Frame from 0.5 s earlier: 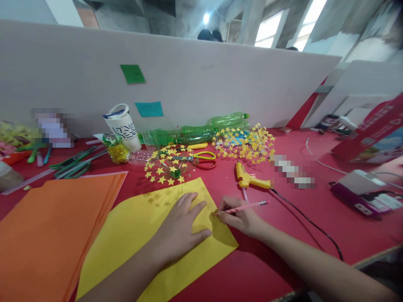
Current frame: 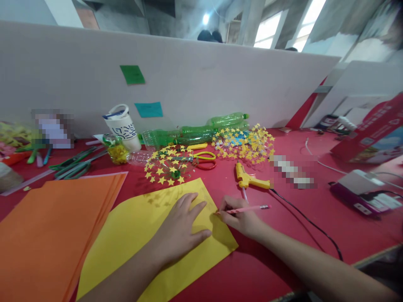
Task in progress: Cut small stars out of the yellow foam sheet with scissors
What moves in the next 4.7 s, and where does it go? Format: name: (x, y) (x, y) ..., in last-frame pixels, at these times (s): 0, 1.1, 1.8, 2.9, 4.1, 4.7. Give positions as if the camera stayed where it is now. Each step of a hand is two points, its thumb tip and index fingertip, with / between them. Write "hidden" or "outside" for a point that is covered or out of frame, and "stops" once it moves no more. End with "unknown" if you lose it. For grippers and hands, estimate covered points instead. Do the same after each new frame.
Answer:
pink pencil: (243, 210) (246, 215) (251, 214) (251, 214) (250, 220) (255, 220)
right hand: (223, 213)/(224, 215) (224, 222)/(225, 223) (228, 223)/(229, 224) (229, 221)/(231, 223) (228, 226)/(229, 227) (231, 225)/(232, 226)

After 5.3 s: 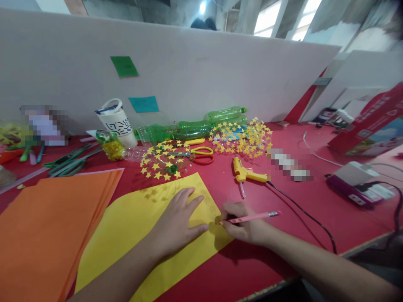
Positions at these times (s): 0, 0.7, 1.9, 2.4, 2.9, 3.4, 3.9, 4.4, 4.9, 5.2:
yellow foam sheet: (151, 232) (146, 231) hidden (147, 230) (147, 229) (147, 229) (147, 229) (156, 237) (163, 244) (163, 241)
pink pencil: (250, 217) (246, 209) (245, 206) (246, 209) (248, 212) (250, 212) (249, 218) (252, 194) (216, 179) (221, 179)
right hand: (227, 224)/(227, 226) (224, 220)/(226, 221) (228, 217)/(230, 219) (225, 220)/(227, 221) (225, 219)/(226, 220) (226, 218)/(228, 219) (226, 225)/(227, 227) (228, 193)/(230, 196) (201, 185)/(201, 181) (204, 184)/(205, 184)

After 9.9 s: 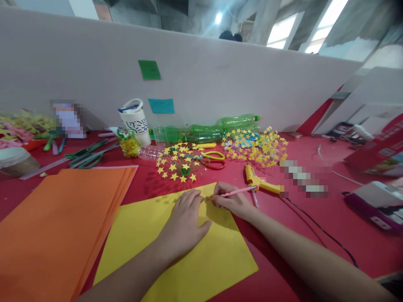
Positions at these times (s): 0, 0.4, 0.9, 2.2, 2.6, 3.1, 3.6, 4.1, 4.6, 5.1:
pink pencil: (234, 192) (234, 192) (235, 192) (235, 196) (236, 197) (236, 200) (238, 201) stops
right hand: (215, 198)/(217, 199) (215, 195)/(217, 196) (218, 197)/(220, 198) (217, 197)/(220, 198) (217, 198)/(220, 200) (214, 201)/(219, 203) (217, 207)/(218, 204) (219, 208)/(221, 208) (219, 203)/(220, 205) (221, 207)/(224, 208)

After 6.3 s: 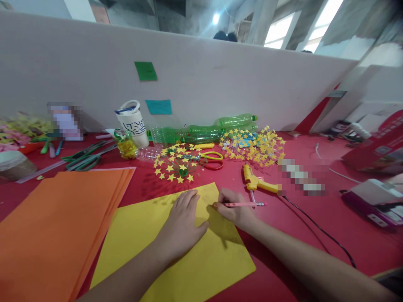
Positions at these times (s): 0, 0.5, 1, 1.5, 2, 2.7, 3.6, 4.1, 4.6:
pink pencil: (240, 205) (238, 210) (240, 195) (241, 208) (240, 206) (243, 207) (241, 213) (243, 216) (243, 222)
right hand: (219, 206)/(222, 207) (219, 212)/(220, 213) (220, 196)/(221, 200) (219, 217)/(222, 216) (219, 214)/(221, 215) (224, 216)/(225, 218) (220, 215)/(222, 216) (222, 217)/(224, 219) (221, 225)/(222, 226)

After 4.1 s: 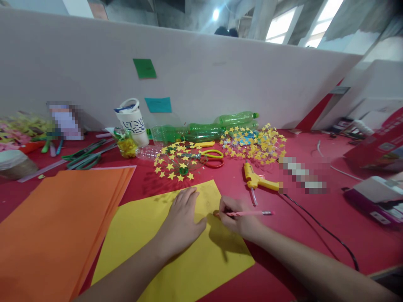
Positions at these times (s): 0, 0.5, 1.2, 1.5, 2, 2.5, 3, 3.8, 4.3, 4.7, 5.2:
yellow foam sheet: (172, 240) (172, 240) (172, 241) (172, 232) (172, 232) (172, 232) (170, 221) (197, 273) (195, 285) (148, 227) (145, 212)
pink pencil: (244, 214) (244, 220) (253, 198) (253, 201) (232, 161) (200, 137) (196, 140) (196, 140) (196, 140) hidden hidden
red and yellow scissors: (203, 156) (203, 156) (203, 156) (203, 156) (203, 156) (203, 156) (212, 156) (243, 157) (244, 165) (271, 173) (266, 203)
left hand: (202, 216)/(201, 193) (201, 217)/(200, 193) (201, 215)/(201, 194) (203, 208)/(200, 212) (209, 214)/(203, 218) (205, 209)/(202, 216) (192, 205)/(192, 188) (200, 191)/(203, 195) (189, 206)/(195, 196) (136, 175)/(152, 170) (125, 168)/(138, 165)
right hand: (222, 215)/(224, 217) (222, 222)/(222, 223) (230, 190)/(228, 188) (230, 189)/(224, 184) (233, 179)/(231, 182) (205, 149)/(207, 144) unknown

